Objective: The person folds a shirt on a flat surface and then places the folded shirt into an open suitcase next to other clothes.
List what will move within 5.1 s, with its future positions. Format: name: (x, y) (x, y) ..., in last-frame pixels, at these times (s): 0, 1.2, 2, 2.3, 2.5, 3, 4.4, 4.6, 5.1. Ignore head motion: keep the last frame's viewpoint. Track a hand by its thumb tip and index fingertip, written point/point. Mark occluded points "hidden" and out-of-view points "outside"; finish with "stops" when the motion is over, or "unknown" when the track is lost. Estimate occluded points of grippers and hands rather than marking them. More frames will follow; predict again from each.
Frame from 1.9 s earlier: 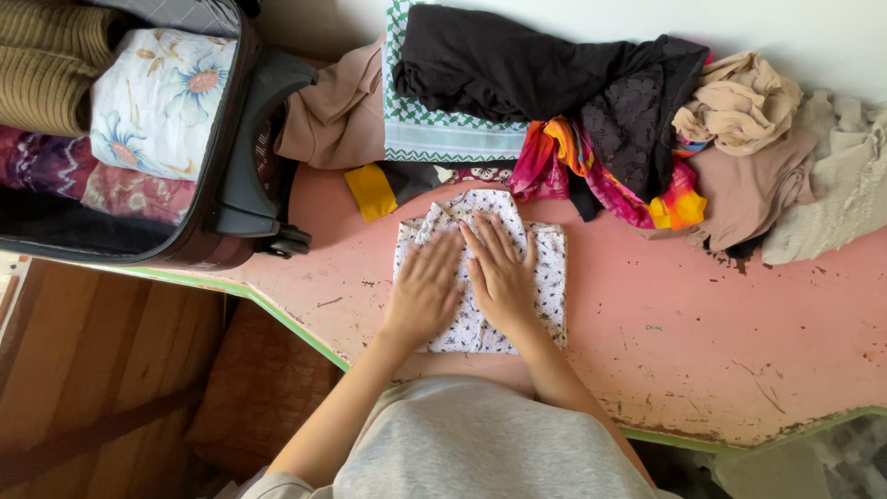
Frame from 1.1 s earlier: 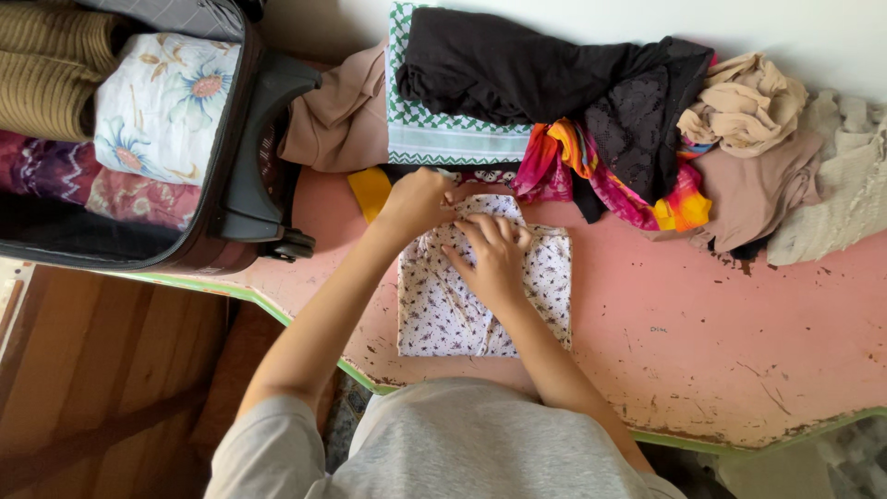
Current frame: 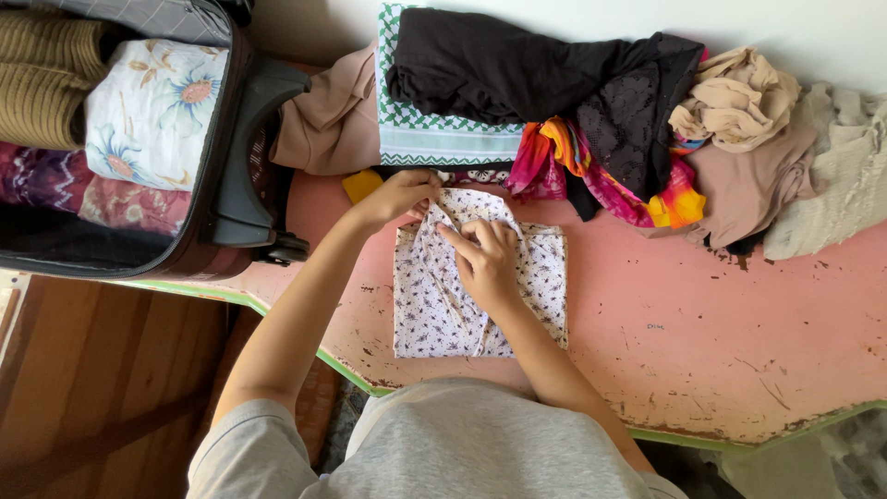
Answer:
white floral print collared shirt: (480, 284) (431, 277) stops
left hand: (435, 191)/(437, 199) (410, 225)/(415, 235) (484, 324)/(468, 269) (488, 324)/(472, 267) (476, 321)/(460, 265) (450, 343)/(464, 309) (388, 243)/(365, 205) (427, 272)/(404, 227) (432, 278)/(412, 231)
right hand: (458, 243)/(439, 226) (468, 239)/(452, 227) (488, 294)/(494, 255) (567, 267)/(587, 237) (547, 268)/(564, 239) (504, 278)/(530, 245) (436, 276)/(448, 231) (443, 276)/(446, 234) (517, 254)/(530, 219)

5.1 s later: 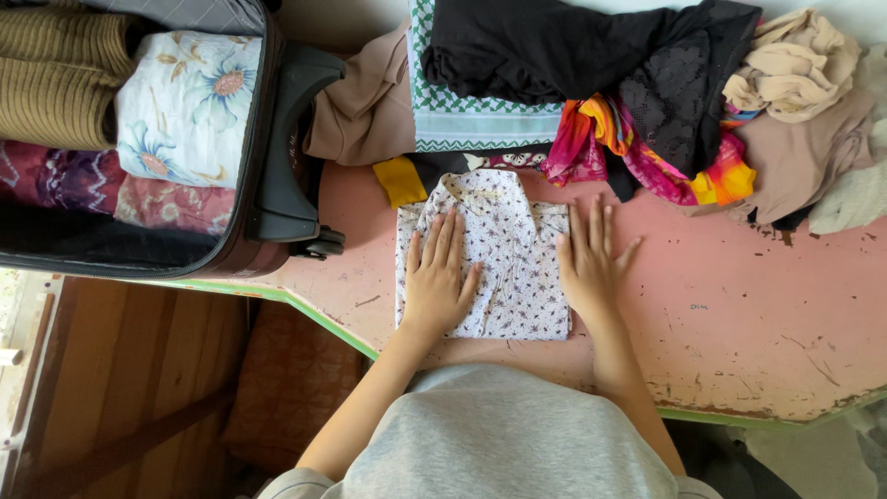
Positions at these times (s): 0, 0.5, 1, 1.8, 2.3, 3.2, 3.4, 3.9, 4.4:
left hand: (477, 264)/(455, 217) (474, 265)/(457, 214) (439, 220)/(417, 194) (480, 259)/(462, 215) (457, 250)/(459, 208) (434, 207)/(423, 190) (436, 212)/(411, 182) (489, 274)/(479, 223) (445, 229)/(425, 185)
right hand: (559, 238)/(571, 203) (477, 259)/(472, 219) (479, 262)/(476, 222) (550, 221)/(556, 188) (477, 255)/(474, 215) (539, 230)/(544, 194) (554, 230)/(567, 193) (492, 262)/(492, 220) (507, 251)/(514, 211)

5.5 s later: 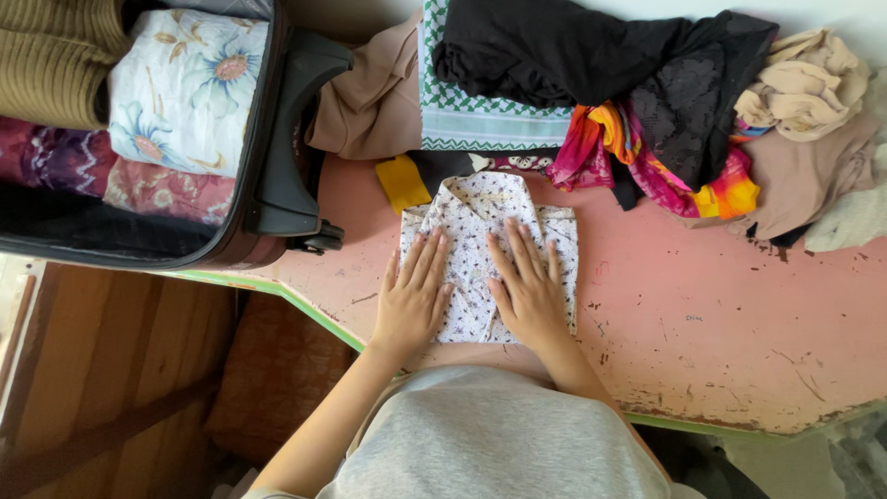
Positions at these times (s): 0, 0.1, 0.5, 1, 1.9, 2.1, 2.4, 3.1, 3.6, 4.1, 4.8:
white floral print collared shirt: (488, 266) (488, 266) (488, 266) (488, 266) (488, 266) (488, 266) (488, 266) (488, 266) (499, 254) (524, 317) (499, 268)
left hand: (447, 284)/(441, 238) (449, 285)/(442, 237) (448, 285)/(442, 239) (491, 276)/(497, 232) (450, 251)/(427, 206) (434, 219)/(421, 179) (452, 259)/(443, 218) (430, 343)/(441, 288) (419, 300)/(438, 283) (420, 270)/(430, 278) (450, 250)/(418, 203)
right hand: (490, 279)/(490, 235) (493, 294)/(490, 251) (567, 268)/(583, 230) (491, 265)/(494, 223) (485, 262)/(482, 221) (486, 261)/(483, 220) (492, 258)/(484, 221) (516, 342)/(514, 277) (576, 303)/(567, 275) (634, 277)/(628, 276) (576, 237)/(617, 203)

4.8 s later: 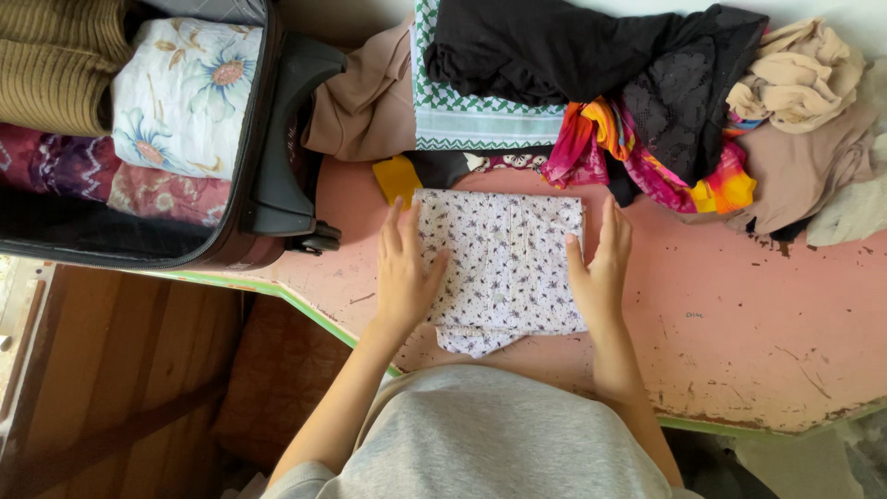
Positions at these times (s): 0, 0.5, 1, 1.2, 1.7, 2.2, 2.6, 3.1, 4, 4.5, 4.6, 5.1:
left hand: (445, 249)/(412, 202) (496, 263)/(485, 214) (498, 239)/(494, 195) (500, 232)/(492, 187) (437, 224)/(427, 183) (514, 274)/(514, 232) (433, 270)/(412, 233) (495, 286)/(488, 243) (512, 253)/(506, 209) (452, 234)/(434, 193) (481, 228)/(475, 187) (467, 223)/(458, 183)
right hand: (570, 234)/(610, 199) (523, 251)/(538, 209) (514, 234)/(525, 195) (510, 232)/(520, 192) (549, 241)/(574, 203) (520, 271)/(527, 230) (570, 274)/(578, 235) (507, 288)/(516, 243) (521, 247)/(528, 208) (561, 238)/(580, 199) (541, 224)/(554, 187) (558, 234)/(570, 196)

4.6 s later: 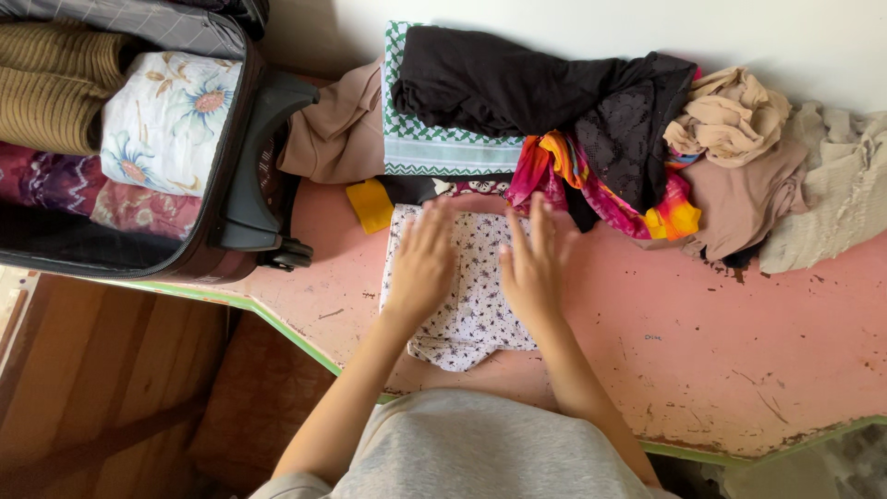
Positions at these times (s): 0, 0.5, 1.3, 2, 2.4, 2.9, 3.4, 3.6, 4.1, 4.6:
white floral print collared shirt: (467, 281) (467, 281) (467, 281) (467, 281) (467, 281) (471, 305) (498, 254) (502, 246) (476, 295) (476, 295)
left hand: (449, 245)/(443, 207) (436, 241)/(427, 203) (445, 295)/(439, 252) (474, 309)/(475, 266) (416, 264)/(394, 229) (450, 254)/(442, 215) (457, 238)/(461, 231) (460, 277)/(456, 282) (454, 325)/(455, 308) (438, 295)/(432, 252)
right hand: (507, 242)/(518, 207) (524, 252)/(535, 216) (497, 295)/(505, 254) (490, 305)/(492, 265) (543, 264)/(575, 233) (520, 259)/(522, 226) (535, 250)/(548, 239) (542, 288)/(548, 285) (497, 334)/(495, 315) (493, 302)/(506, 263)

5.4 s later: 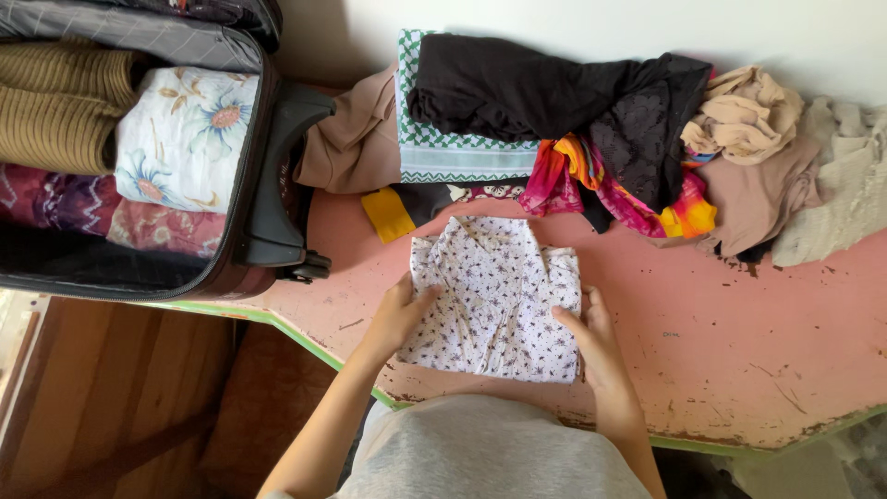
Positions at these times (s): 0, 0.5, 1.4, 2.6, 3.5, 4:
white floral print collared shirt: (492, 304) (480, 317) (385, 345) (310, 335) (218, 243) (106, 186)
left hand: (436, 289)/(421, 288) (400, 314)/(427, 309) (270, 352)/(329, 339) (183, 352)/(245, 330) (79, 272)/(146, 249) outside/(16, 181)
right hand: (556, 307)/(565, 289) (576, 324)/(551, 301) (516, 364)/(492, 325) (460, 348)/(434, 309) (382, 242)/(356, 212) (288, 192)/(268, 170)

